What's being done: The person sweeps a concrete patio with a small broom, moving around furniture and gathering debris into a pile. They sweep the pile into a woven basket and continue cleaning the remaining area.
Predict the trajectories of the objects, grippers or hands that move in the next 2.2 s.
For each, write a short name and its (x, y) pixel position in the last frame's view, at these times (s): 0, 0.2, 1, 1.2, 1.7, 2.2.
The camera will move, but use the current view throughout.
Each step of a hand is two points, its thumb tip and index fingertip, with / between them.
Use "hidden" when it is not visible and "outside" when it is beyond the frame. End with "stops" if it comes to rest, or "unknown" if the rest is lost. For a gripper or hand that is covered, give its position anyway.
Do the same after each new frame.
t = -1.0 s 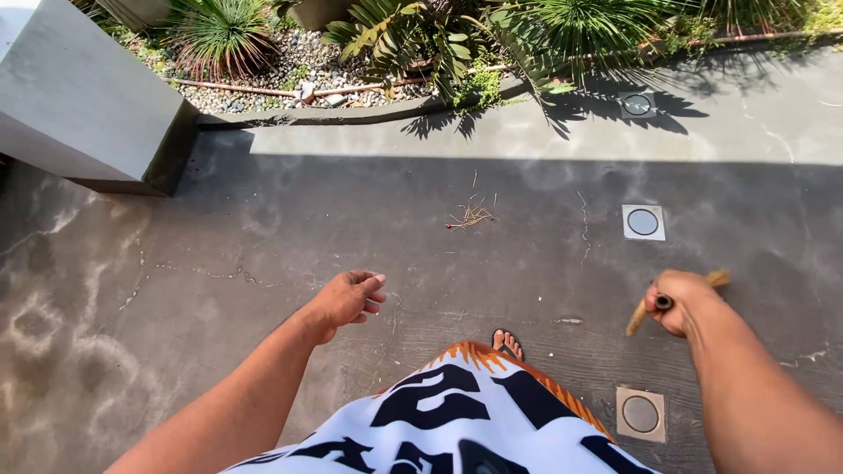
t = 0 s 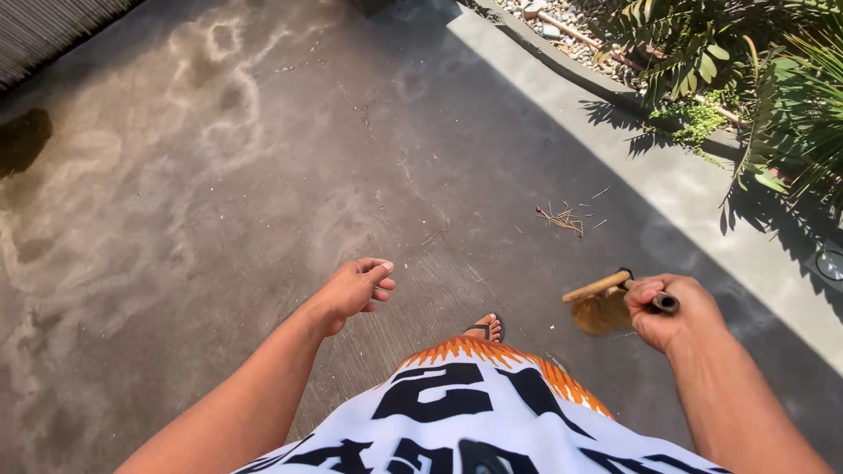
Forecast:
small wooden-handled broom: (616, 290) (620, 285) (573, 351) (677, 263) (756, 215) (754, 179)
left hand: (390, 268)/(392, 272) (394, 351)/(397, 351) (497, 384)/(488, 382) (544, 363)/(529, 364) (598, 322)/(577, 329) (596, 280)/(578, 287)
right hand: (649, 291)/(656, 290) (641, 334)/(630, 332) (657, 341)/(660, 357) (780, 247)/(789, 264) outside outside

